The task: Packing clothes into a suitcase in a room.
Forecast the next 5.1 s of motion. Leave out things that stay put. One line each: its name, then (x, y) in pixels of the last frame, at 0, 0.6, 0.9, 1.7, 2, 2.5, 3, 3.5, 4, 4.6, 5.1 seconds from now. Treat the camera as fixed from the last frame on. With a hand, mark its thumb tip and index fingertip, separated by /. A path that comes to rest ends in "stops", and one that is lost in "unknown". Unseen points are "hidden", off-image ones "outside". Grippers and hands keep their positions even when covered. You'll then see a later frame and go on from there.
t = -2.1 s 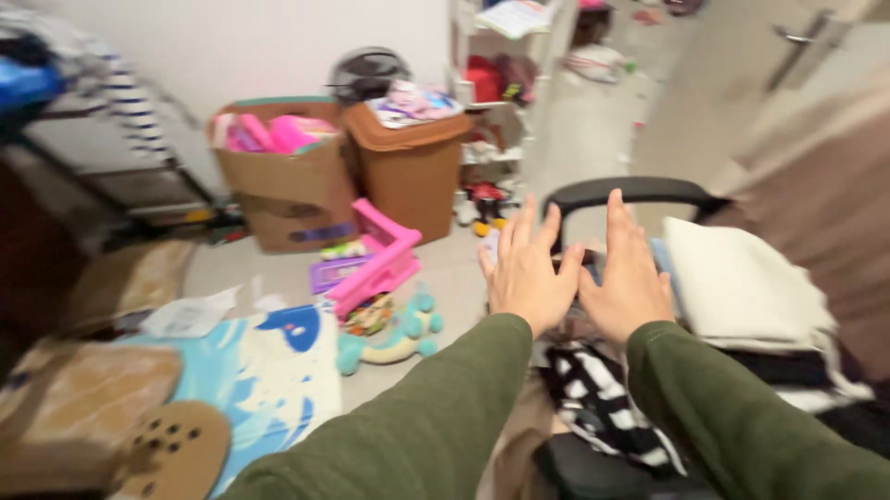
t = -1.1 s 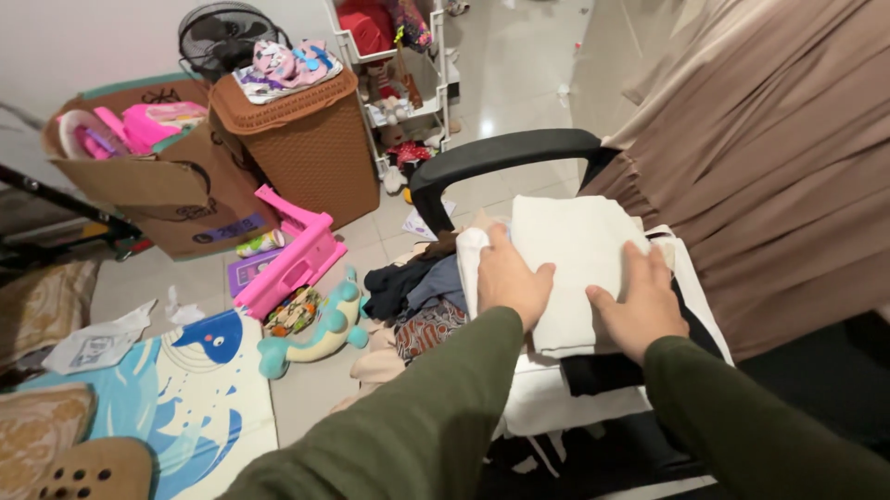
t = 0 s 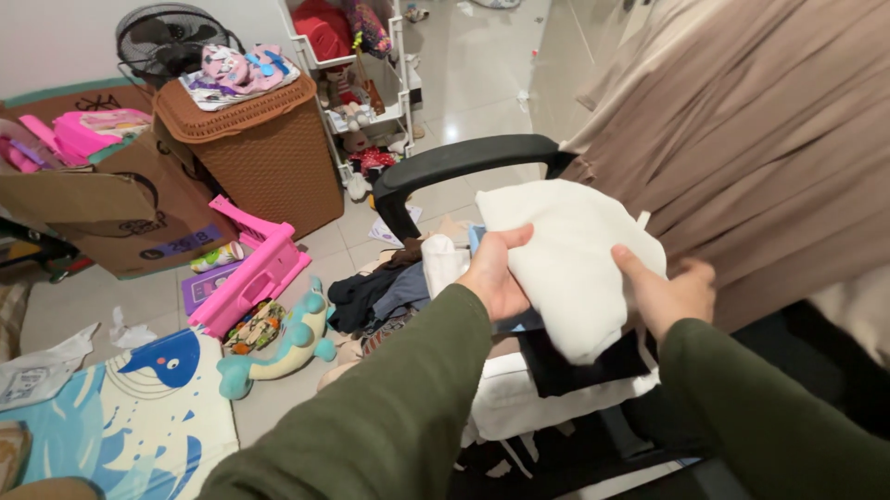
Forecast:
cream folded garment: (573, 264) (704, 363) outside outside outside (777, 467) (777, 467) (777, 467) hidden hidden hidden
folded clothes stack with light blue top: (476, 239) (476, 239) (476, 239) (476, 239) (476, 239) (476, 239) (566, 263) (585, 278) (324, 282) outside outside
left hand: (532, 228)/(561, 234) (645, 315)/(676, 327) (699, 411)/(701, 429) (688, 433)/(675, 414) (704, 432)/(676, 418) (641, 319)/(628, 325) (541, 257)/(521, 259) (551, 264)/(566, 266) (266, 283)/(293, 277) outside unknown
right hand: (616, 255)/(682, 256) (755, 375)/(752, 358) outside (789, 483)/(848, 438) (755, 495)/(795, 446) (677, 376)/(717, 339) (583, 317)/(617, 293) (611, 275)/(598, 275) (315, 285)/(321, 263) outside unknown

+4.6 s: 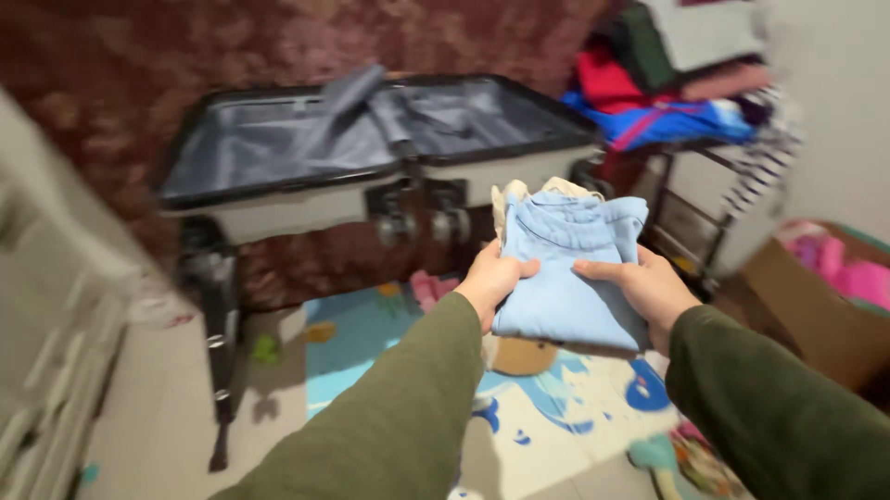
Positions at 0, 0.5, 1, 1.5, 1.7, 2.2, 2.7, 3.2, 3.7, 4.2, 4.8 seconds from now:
folded clothes stack with light blue top: (570, 268) (536, 142) (493, 112) (401, 104) (394, 115) (463, 82) (508, 81) (391, 99) (323, 159) (331, 177) (290, 201)
gray suitcase divider flap: (341, 118) (341, 118) (341, 118) (338, 142) (321, 151) (401, 60) (433, 78) stops
left hand: (541, 267)/(539, 247) (516, 132)/(508, 128) (471, 99)/(468, 97) (312, 142)/(294, 143) (340, 172)/(311, 173) (428, 69)/(434, 70) (466, 91)/(481, 114) (370, 84)/(358, 87) (286, 126)/(250, 108) (294, 134)/(274, 102) (321, 108)/(306, 97)
right hand: (582, 268)/(587, 260) (537, 136)/(543, 125) (491, 94)/(497, 89) (413, 80)/(411, 73) (403, 90)/(400, 83) (468, 60)/(472, 53) (507, 57)/(512, 43) (399, 73)/(401, 59) (315, 135)/(308, 137) (328, 145)/(327, 139) (351, 117)/(357, 87)

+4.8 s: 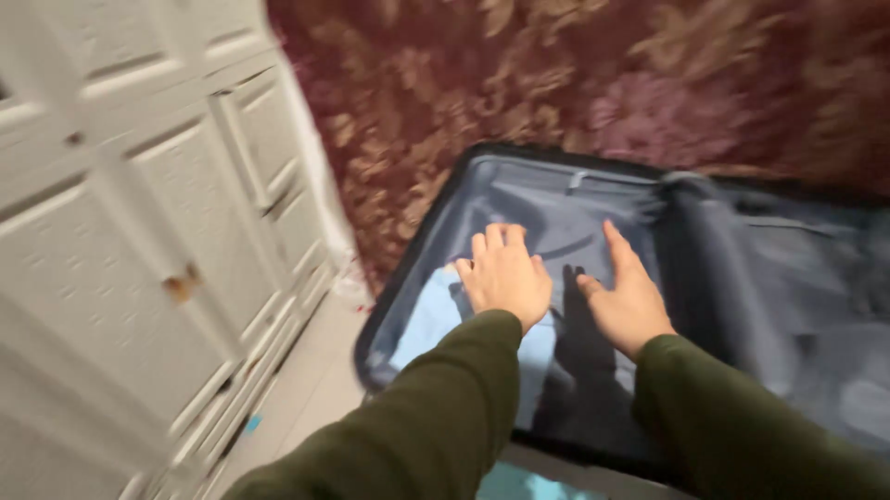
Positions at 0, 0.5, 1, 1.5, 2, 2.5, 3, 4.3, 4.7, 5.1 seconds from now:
left hand: (536, 263)/(518, 237) outside unknown
right hand: (582, 281)/(608, 227) outside unknown

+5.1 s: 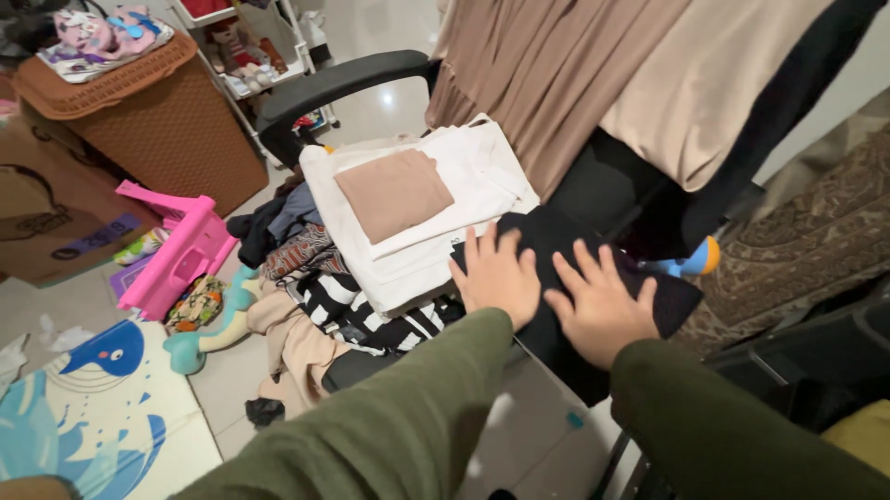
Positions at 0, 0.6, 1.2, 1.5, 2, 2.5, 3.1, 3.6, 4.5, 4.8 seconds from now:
small tan folded cloth: (394, 194) (394, 194) (411, 189) (434, 207) (539, 191) (612, 267) (572, 250) (570, 245) hidden hidden
white folded garment: (466, 181) (466, 181) (466, 181) (466, 181) (466, 181) (466, 181) (466, 181) (438, 196) (287, 217) (126, 368)
left hand: (528, 258)/(509, 229) (402, 218)/(362, 206) (391, 203)/(388, 199) (393, 194)/(398, 199) (463, 142)/(520, 170) (550, 223)/(565, 242) (451, 223)/(451, 227) (377, 193)/(341, 208) (52, 203)/(199, 204) outside/(35, 405)
right hand: (553, 292)/(565, 246) (464, 241)/(471, 197) (386, 200)/(400, 187) (418, 196)/(424, 195) (475, 187)/(464, 162) (558, 319)/(563, 261) (504, 265)/(509, 221) (420, 221)/(422, 222) (265, 169)/(261, 175) (53, 364)/(74, 334)

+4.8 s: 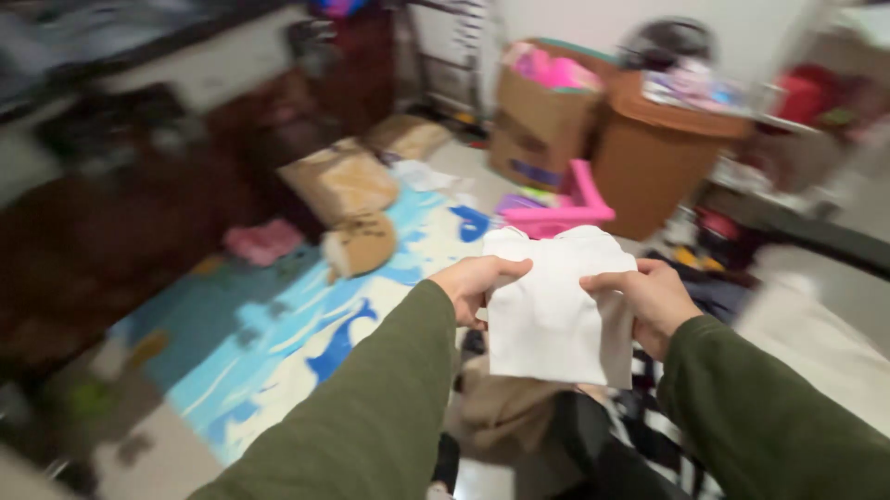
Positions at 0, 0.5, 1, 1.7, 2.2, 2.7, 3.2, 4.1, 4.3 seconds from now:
white folded garment: (559, 306) (307, 240) (35, 41) outside (14, 170) (32, 143) outside hidden hidden
left hand: (534, 264)/(528, 278) (280, 241)/(269, 193) outside outside/(9, 173) outside (21, 140)/(25, 149) (143, 19)/(145, 23) outside outside
right hand: (584, 284)/(591, 274) (347, 232)/(358, 197) (74, 26)/(76, 1) (69, 144)/(66, 142) (64, 163)/(44, 146) (42, 132)/(46, 122) (183, 48)/(183, 17) outside outside

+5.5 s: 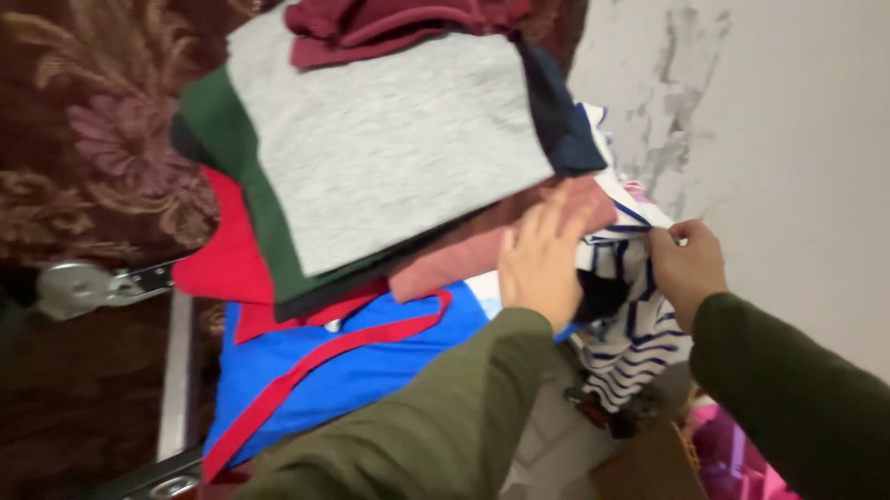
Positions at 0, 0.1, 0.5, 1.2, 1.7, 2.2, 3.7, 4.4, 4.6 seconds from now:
navy and white striped shirt: (633, 299) (645, 289) (775, 311) (694, 386) (677, 424) outside hidden outside outside
dark navy garment: (598, 294) (598, 294) (598, 294) (641, 243) (703, 355) (577, 478) hidden hidden hidden
left hand: (563, 269)/(588, 208) (570, 245)/(588, 184) (607, 203)/(600, 180) (641, 240)/(631, 232) (745, 279)/(752, 318) (631, 447)/(627, 425) unknown
right hand: (652, 240)/(664, 241) (700, 233)/(698, 242) (877, 320)/outside (694, 270)/(689, 279) (741, 299)/(709, 304) (705, 451)/(691, 398) unknown

